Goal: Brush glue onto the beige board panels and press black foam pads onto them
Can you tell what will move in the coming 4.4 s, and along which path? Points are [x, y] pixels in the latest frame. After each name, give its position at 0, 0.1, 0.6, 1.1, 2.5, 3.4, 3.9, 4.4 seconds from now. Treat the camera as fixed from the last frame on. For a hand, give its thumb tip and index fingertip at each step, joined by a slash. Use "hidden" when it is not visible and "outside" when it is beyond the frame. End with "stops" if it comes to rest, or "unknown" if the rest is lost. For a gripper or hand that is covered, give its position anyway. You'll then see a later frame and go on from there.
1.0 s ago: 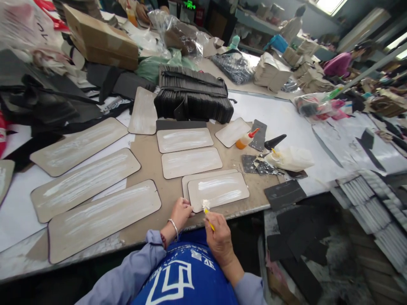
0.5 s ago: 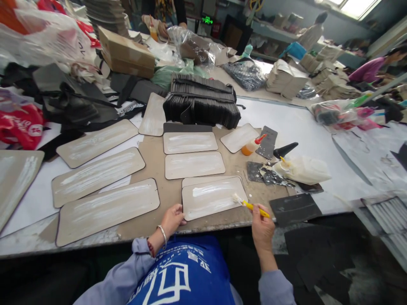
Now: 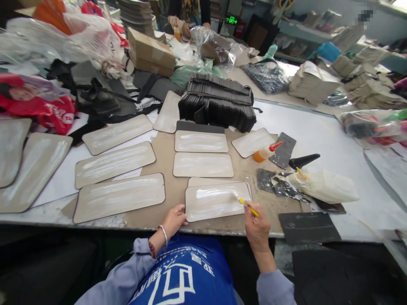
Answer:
yellow-handled glue brush: [247, 206] [245, 205] [210, 206] [257, 214] [389, 304] [315, 247] [281, 221] [211, 200]
beige board panel: [218, 202] [219, 201] [221, 201] [221, 210] [286, 195] [285, 226] stops
left hand: [189, 217]/[191, 210] [188, 217]/[191, 210] [187, 218]/[191, 211] [190, 224]/[192, 219] [303, 206]/[287, 201] [258, 227]/[257, 228] [198, 210]/[204, 203] [192, 216]/[198, 212]
right hand: [247, 208]/[245, 204] [240, 208]/[239, 205] [210, 205]/[210, 203] [265, 215]/[264, 214] outside unknown

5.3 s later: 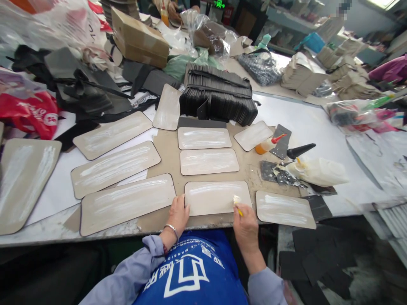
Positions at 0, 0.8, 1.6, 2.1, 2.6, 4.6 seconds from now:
yellow-handled glue brush: [239, 209] [223, 205] [222, 207] [263, 199] [252, 212] hidden
left hand: [186, 205]/[186, 196] [182, 203]/[186, 197] [192, 206]/[191, 210] [194, 208]/[192, 212] [197, 208]/[197, 209] [204, 204]/[206, 203]
right hand: [237, 209]/[235, 206] [228, 205]/[227, 205] [233, 204]/[232, 207] [269, 197]/[267, 199] [253, 215]/[249, 210] unknown

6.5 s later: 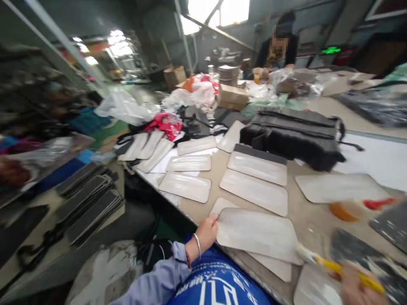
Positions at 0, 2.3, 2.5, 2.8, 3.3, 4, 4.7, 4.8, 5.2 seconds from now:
yellow-handled glue brush: hidden [363, 238] outside outside outside [355, 255] [277, 239] [287, 248] [213, 221]

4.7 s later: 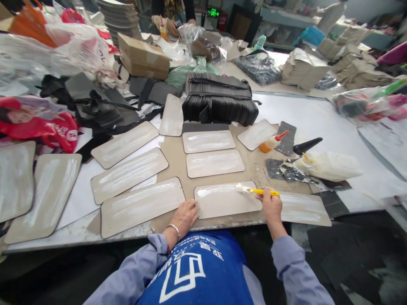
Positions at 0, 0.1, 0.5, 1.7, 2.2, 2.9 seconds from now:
yellow-handled glue brush: [257, 191] [264, 193] [215, 218] [230, 212] [314, 194] [321, 157]
left hand: [197, 215]/[200, 208] [196, 215]/[199, 208] [189, 211]/[199, 207] [189, 213]/[198, 208] [195, 215]/[198, 207] [203, 216]/[199, 206]
right hand: [265, 187]/[262, 189] [273, 189]/[271, 191] [218, 220]/[213, 218] [237, 212]/[231, 210] [326, 194]/[318, 194] [322, 158]/[319, 158]

